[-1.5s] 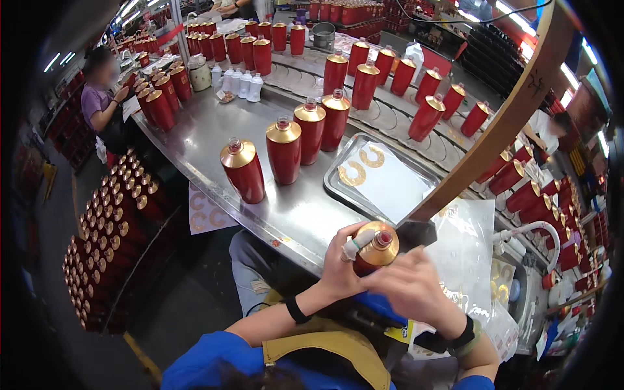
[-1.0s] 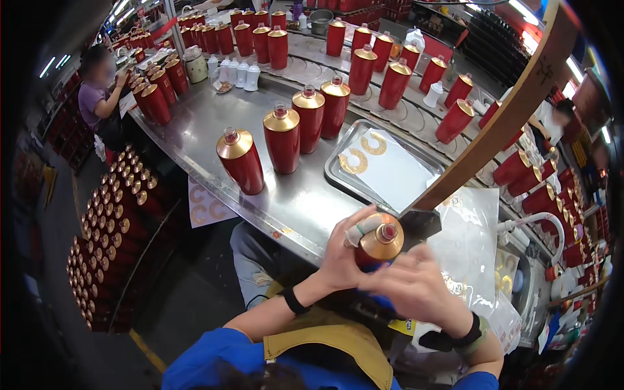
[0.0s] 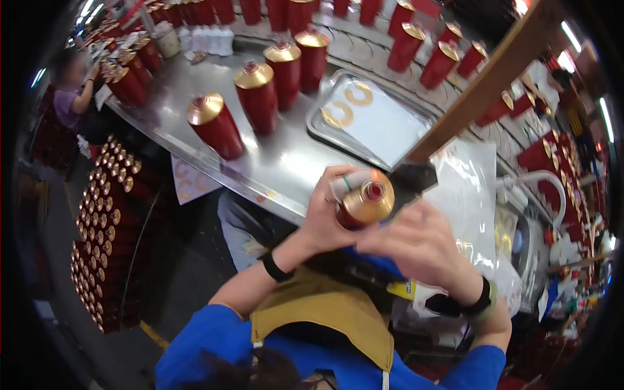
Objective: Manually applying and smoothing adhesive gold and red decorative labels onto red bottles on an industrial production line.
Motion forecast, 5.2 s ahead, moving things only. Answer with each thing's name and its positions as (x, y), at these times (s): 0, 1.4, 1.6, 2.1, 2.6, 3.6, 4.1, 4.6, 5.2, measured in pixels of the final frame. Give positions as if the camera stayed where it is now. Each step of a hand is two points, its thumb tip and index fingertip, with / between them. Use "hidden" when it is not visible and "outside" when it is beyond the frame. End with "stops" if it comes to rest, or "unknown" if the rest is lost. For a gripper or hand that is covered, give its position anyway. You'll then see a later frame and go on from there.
red bottle with gold shoulder: (365, 203) (361, 198) (359, 198) (365, 204) (364, 210) (369, 190) (381, 196) (373, 199) (363, 196)
dark green scraper card: hidden hidden (405, 203) (348, 158) (322, 173) (431, 189) (417, 197) (401, 206) (383, 215)
left hand: (374, 225)/(363, 175) (380, 216)/(358, 172) (379, 218)/(356, 173) (376, 226)/(362, 183) (375, 223)/(357, 174) (380, 212)/(376, 184) (390, 215)/(369, 176) (383, 219)/(363, 174) (375, 219)/(363, 170)
right hand: (390, 243)/(376, 237) (395, 241)/(389, 234) (406, 200)/(407, 187) (351, 152)/(337, 140) (349, 172)/(337, 166) (428, 194)/(432, 185) (391, 240)/(379, 235) (395, 236)/(383, 232) (400, 225)/(388, 220)

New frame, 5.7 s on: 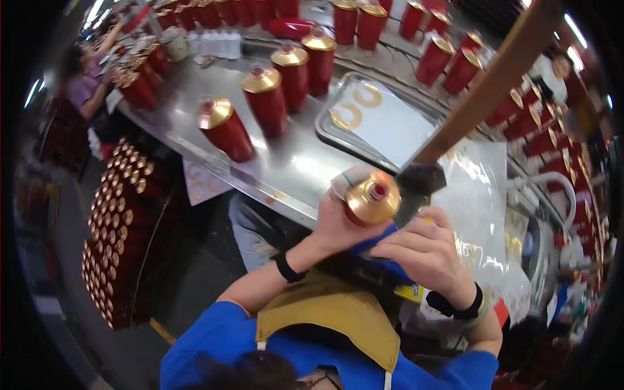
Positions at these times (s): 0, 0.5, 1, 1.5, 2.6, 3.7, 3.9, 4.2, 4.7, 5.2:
red bottle with gold shoulder: (371, 203) (370, 206) (371, 206) (365, 185) (408, 227) stops
dark green scraper card: (386, 189) (380, 157) (407, 194) (431, 216) hidden hidden (475, 230) (464, 208) (452, 223) (449, 231)
large gold calligraphy decal: hidden hidden hidden (476, 261) (452, 239) (480, 242) (446, 239) (422, 224) (416, 229) (415, 231)
left hand: (391, 222)/(369, 176) (389, 226)/(372, 176) (387, 225)/(370, 183) (383, 209)/(363, 160) (416, 214)/(406, 185) (420, 238)/(409, 192) (411, 214)/(404, 189) (414, 246)/(397, 193) (411, 259)/(394, 202) (413, 260)/(397, 203)
right hand: (392, 253)/(381, 250) (382, 156)/(371, 139) (407, 181)/(407, 169) (437, 207)/(434, 197) (453, 255)/(450, 239) (494, 233)/(495, 224) (455, 229)/(456, 210) (444, 197)/(451, 185) (435, 206)/(438, 196) (426, 220)/(438, 197)

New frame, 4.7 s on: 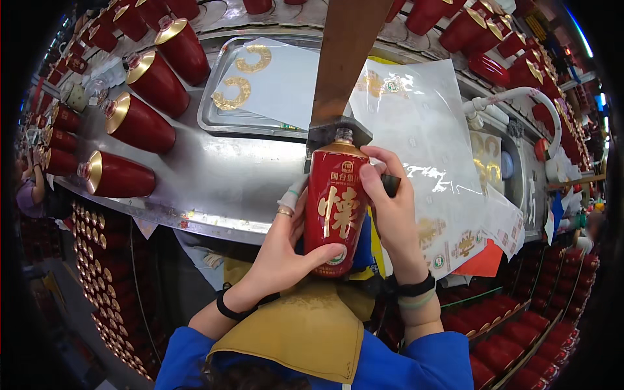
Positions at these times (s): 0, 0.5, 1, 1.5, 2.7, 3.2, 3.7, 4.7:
red bottle with gold shoulder: (334, 207) (335, 206) (334, 207) (336, 205) (334, 219) stops
dark green scraper card: (390, 184) (388, 196) (386, 199) (386, 197) (386, 182) (386, 180) (355, 280) (344, 288)
right hand: (358, 170)/(362, 152) (351, 191)/(362, 154) (348, 193)/(363, 156) (347, 191)/(363, 155) (345, 176)/(360, 141) (346, 174)/(361, 139) (362, 263)/(361, 248) (344, 275)/(345, 262)

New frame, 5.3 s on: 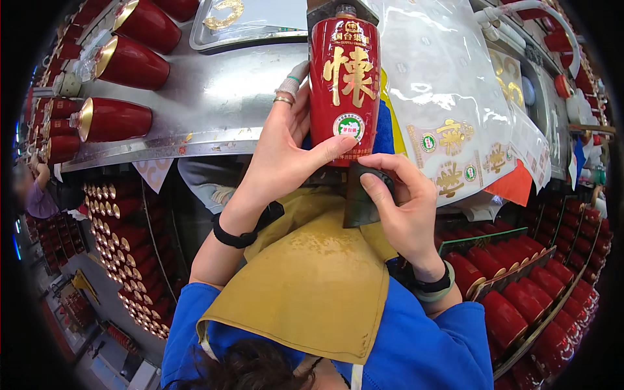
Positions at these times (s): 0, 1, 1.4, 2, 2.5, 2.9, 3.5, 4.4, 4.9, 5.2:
dark green scraper card: (367, 195) (404, 31) (397, 110) (410, 110) (403, 116) (399, 120) (392, 126) (393, 145) (375, 150) (365, 152)
large gold calligraphy decal: (350, 81) (347, 76) (349, 84) (354, 81) (349, 80) (349, 80) (348, 81) (348, 81) (350, 78) (335, 97)
left hand: (356, 139)/(315, 64) (359, 158)/(342, 73) (348, 197)/(323, 115) (364, 36)/(337, 25) (238, 17)/(283, 22) (198, 110)/(271, 80) (330, 166)/(314, 132) (338, 157)/(350, 143) (332, 155)/(300, 109) (338, 152)/(300, 102)
right hand: (369, 175)/(367, 159) (404, 25)/(408, 8) (405, 98)/(409, 82) (419, 104)/(419, 83) (346, 40)/(348, 30) (334, 119)/(319, 108) (399, 122)/(410, 106) (398, 161)/(394, 143) (325, 158)/(324, 147) (335, 62)/(330, 54)

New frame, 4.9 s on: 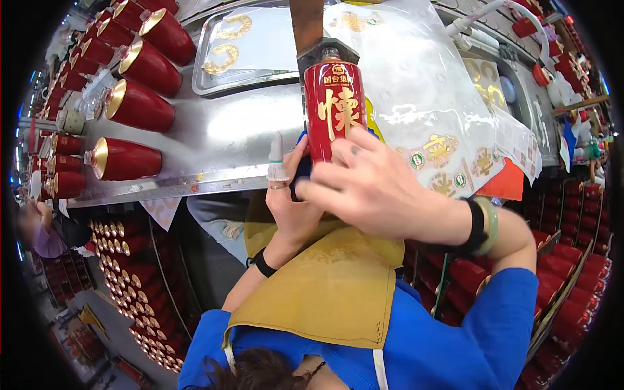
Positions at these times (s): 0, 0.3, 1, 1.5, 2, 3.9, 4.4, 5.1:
dark green scraper card: (366, 171) (358, 175) (341, 182) (340, 187) (339, 191) (475, 88) hidden hidden
large gold calligraphy decal: (339, 112) (329, 130) (323, 116) (338, 116) (354, 112) hidden hidden hidden
small square gold character decal: hidden hidden hidden hidden hidden hidden (509, 151) (490, 119)
left hand: (331, 181)/(299, 144) (336, 178)/(299, 138) (324, 185)/(299, 141) (333, 185)/(292, 135) (329, 183)/(305, 140) (340, 179)/(329, 129) (322, 187)/(321, 146) (337, 192)/(294, 131)
right hand: (326, 184)/(324, 174) (325, 100)/(320, 94) (367, 198)/(349, 192) (331, 137)/(325, 128) (367, 203)/(348, 196) (455, 78)/(465, 89) (511, 157)/(510, 143) (497, 109)/(502, 108)

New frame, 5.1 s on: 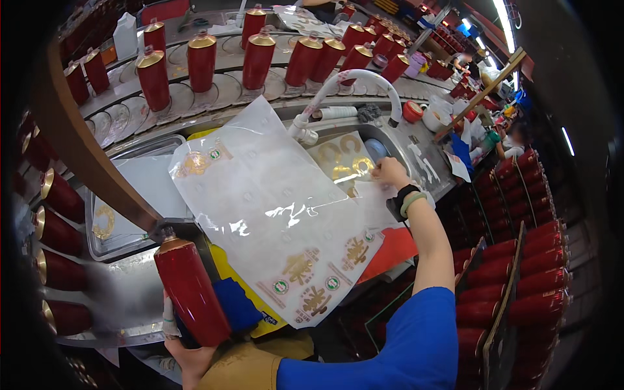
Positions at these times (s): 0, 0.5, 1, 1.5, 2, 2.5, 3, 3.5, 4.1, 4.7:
dark green scraper card: hidden hidden (258, 247) (207, 264) (218, 252) (223, 259) (222, 261) (233, 312) (233, 332) (232, 330)
small square gold character decal: (367, 187) (332, 150) (224, 253) (184, 276) (190, 269) (191, 271) (192, 270) (189, 270) stops
left hand: (223, 332)/(169, 295) (225, 328)/(169, 286) (223, 325)/(170, 290) (201, 301)/(157, 264) (204, 302)/(171, 263) (201, 304)/(170, 265) (202, 302)/(171, 265) (197, 304)/(171, 266) (202, 304)/(168, 263) (202, 302)/(168, 260)
right hand: (371, 174)/(377, 170) (336, 141)/(337, 138) (233, 250)/(234, 245) (185, 275)/(190, 265) (185, 257)/(199, 243) (191, 263)/(204, 250) (190, 263)/(205, 251) (231, 303)/(223, 285) (225, 324)/(218, 310) (225, 322)/(219, 310)

